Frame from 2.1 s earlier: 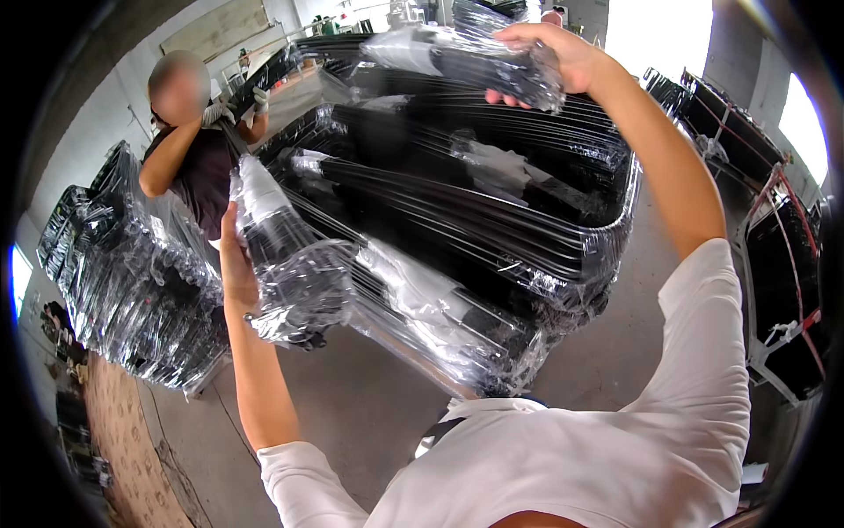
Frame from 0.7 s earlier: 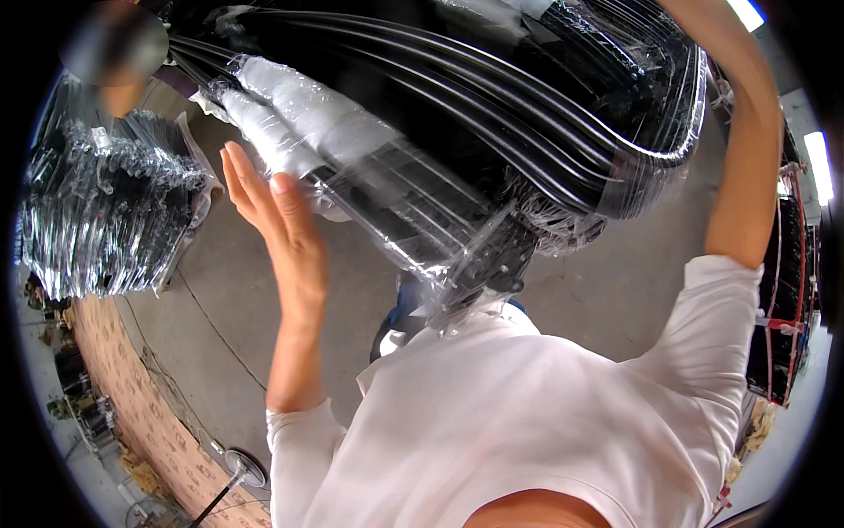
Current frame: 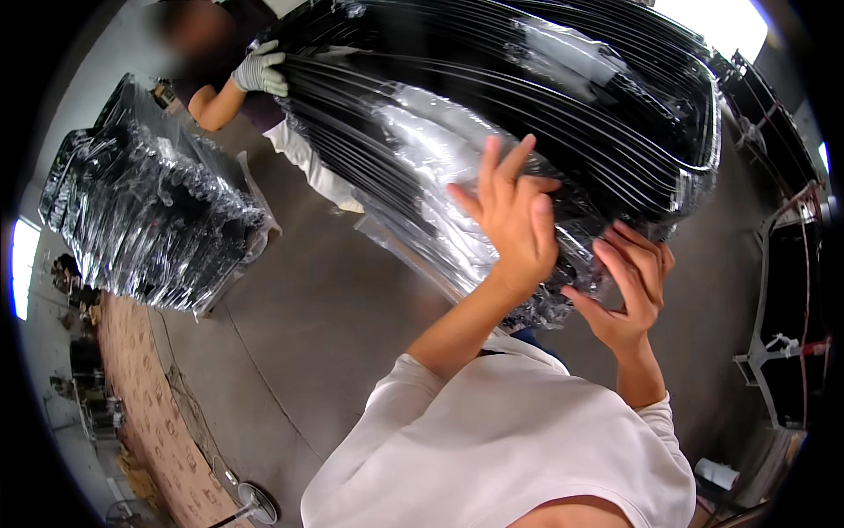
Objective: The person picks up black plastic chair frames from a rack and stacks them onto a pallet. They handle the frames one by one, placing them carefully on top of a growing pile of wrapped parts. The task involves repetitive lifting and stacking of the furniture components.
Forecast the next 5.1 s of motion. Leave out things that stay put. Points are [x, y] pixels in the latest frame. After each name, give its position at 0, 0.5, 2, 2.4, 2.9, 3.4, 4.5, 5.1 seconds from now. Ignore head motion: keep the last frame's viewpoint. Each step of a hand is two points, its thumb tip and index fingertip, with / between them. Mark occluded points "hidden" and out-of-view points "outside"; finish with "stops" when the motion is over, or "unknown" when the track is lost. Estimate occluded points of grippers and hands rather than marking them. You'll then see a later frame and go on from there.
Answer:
plastic-wrapped bundle of black U-shaped frames: [455, 139] [429, 134] [780, 145] hidden hidden hidden hidden hidden
left hand: [543, 193]/[553, 185] [513, 265]/[536, 245] [751, 283]/[762, 265] [783, 182]/[787, 183] unknown
right hand: [568, 282]/[598, 240] [546, 304]/[626, 238] [789, 281]/[790, 270] [811, 194]/[815, 185] unknown

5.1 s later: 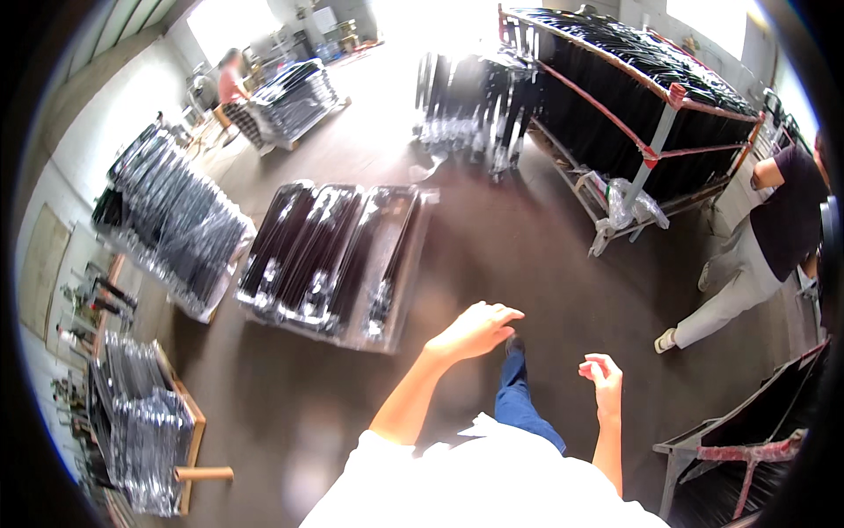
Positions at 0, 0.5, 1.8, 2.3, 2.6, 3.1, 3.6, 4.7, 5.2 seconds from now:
plastic-wrapped bundle of black U-shaped frames: hidden [446, 51] [422, 44] [408, 41] [382, 38] [377, 44] [377, 53] [294, 55] [271, 66]
plastic-wrapped bundle of black U-shaped frames: hidden hidden [440, 61] [441, 62] [422, 62] [410, 74] [432, 66] hidden hidden
left hand: [509, 333]/[518, 316] [453, 218]/[453, 213] [416, 69]/[418, 71] [400, 65]/[403, 67] [400, 57]/[402, 64] [383, 65]/[389, 67] [376, 64]/[381, 67] [288, 53]/[292, 54] [267, 59]/[270, 60]
right hand: [593, 365]/[587, 360] [549, 145]/[545, 143] [435, 59]/[442, 59] [424, 57]/[433, 62] [400, 59]/[404, 62] [396, 63]/[396, 72] [409, 82]/[410, 88] [329, 85]/[330, 96] [294, 97]/[293, 106]

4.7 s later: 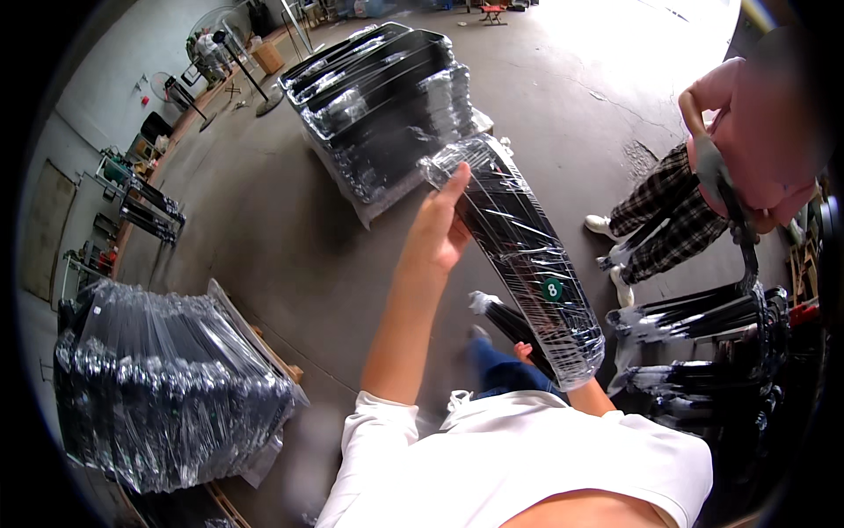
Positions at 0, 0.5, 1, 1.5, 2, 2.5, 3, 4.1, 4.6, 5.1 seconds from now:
plastic-wrapped bundle of black U-shaped frames: [521, 257] [344, 127] [235, 120] [236, 83] [248, 65] [261, 56] [292, 51] [288, 53] [310, 54] [308, 44]
left hand: [464, 163]/[482, 171] [331, 71]/[343, 77] [175, 165]/[190, 167] [189, 130]/[197, 130] [201, 111]/[204, 103] [228, 93]/[234, 89] [264, 81]/[270, 78] [276, 76]/[282, 71] [299, 72]/[302, 70] [300, 65]/[303, 65]
right hand: [553, 311]/[535, 320] [419, 231]/[409, 243] [349, 176]/[347, 172] [313, 125]/[316, 121] [300, 101]/[304, 98] [307, 80]/[312, 79] [343, 67]/[346, 68] [314, 82]/[320, 82] [337, 77]/[352, 80] [331, 64]/[347, 66]

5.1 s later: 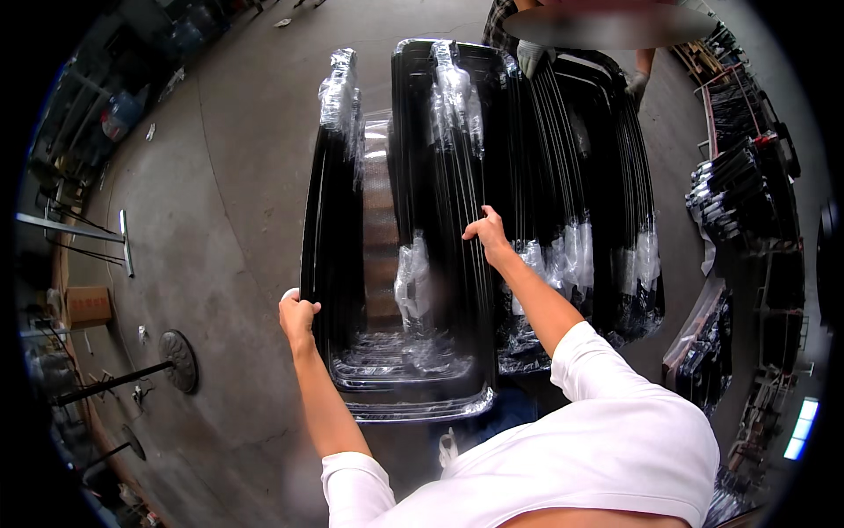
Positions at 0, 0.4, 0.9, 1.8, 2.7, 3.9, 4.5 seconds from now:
plastic-wrapped bundle of black U-shaped frames: [398, 251] [394, 290] [397, 305] [390, 265] [391, 275] [381, 226] [381, 226]
left hand: [314, 307]/[311, 296] [331, 296]/[318, 285] [333, 377]/[328, 365] [317, 375]/[302, 359] [314, 320]/[300, 301] [574, 437]/[581, 436] [677, 415]/[679, 414]
right hand: [468, 234]/[481, 207] [460, 244]/[473, 231] [477, 347]/[484, 335] [461, 345]/[485, 329] [454, 296]/[472, 263] [587, 458]/[582, 449] [686, 418]/[684, 410]

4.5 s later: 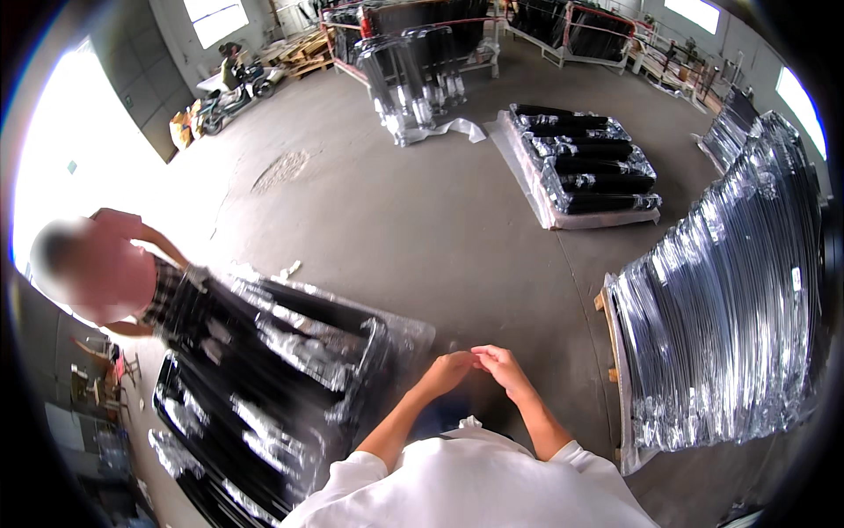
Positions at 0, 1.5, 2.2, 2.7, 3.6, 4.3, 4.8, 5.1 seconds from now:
plastic-wrapped bundle of black U-shaped frames: [411, 86] [411, 86] [383, 75] [393, 84] [450, 125] [473, 155] stops
right hand: [481, 354]/[472, 349] outside [387, 46]/[388, 47] [384, 46]/[383, 45] [424, 67]/[428, 69] [455, 87]/[458, 90] [450, 94]/[453, 96] [444, 94]/[446, 95]

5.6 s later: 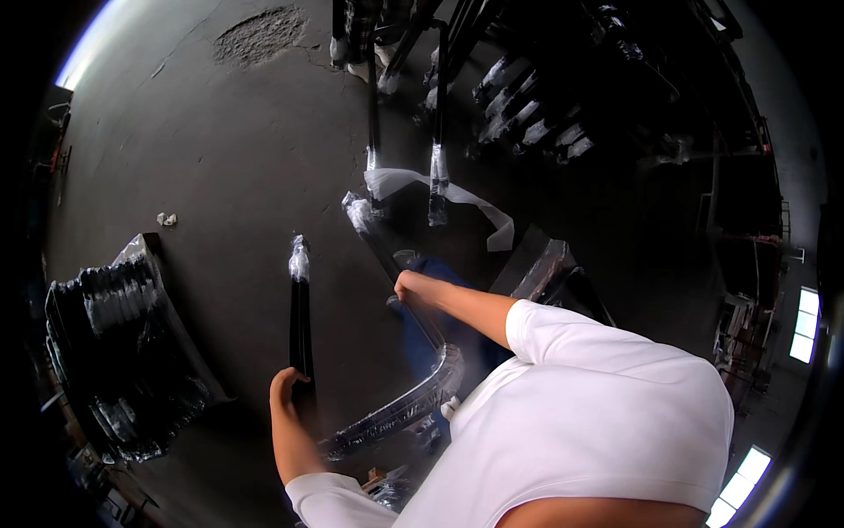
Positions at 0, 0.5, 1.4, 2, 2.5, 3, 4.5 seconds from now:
plastic-wrapped bundle of black U-shaped frames: [369, 350] [340, 363] [380, 419] [241, 473] [133, 476] [135, 475] [105, 417]
left hand: [306, 380]/[304, 380] [291, 413]/[292, 414] [344, 454]/[341, 451] [238, 495]/[231, 487] [163, 523]/[154, 518] [163, 522]/[155, 517] [102, 429]/[99, 424]
right hand: [399, 293]/[403, 292] [368, 313]/[363, 282] [393, 356]/[393, 352] [228, 484]/[197, 435] [124, 448]/[118, 440] [136, 459]/[131, 453] [96, 386]/[96, 380]

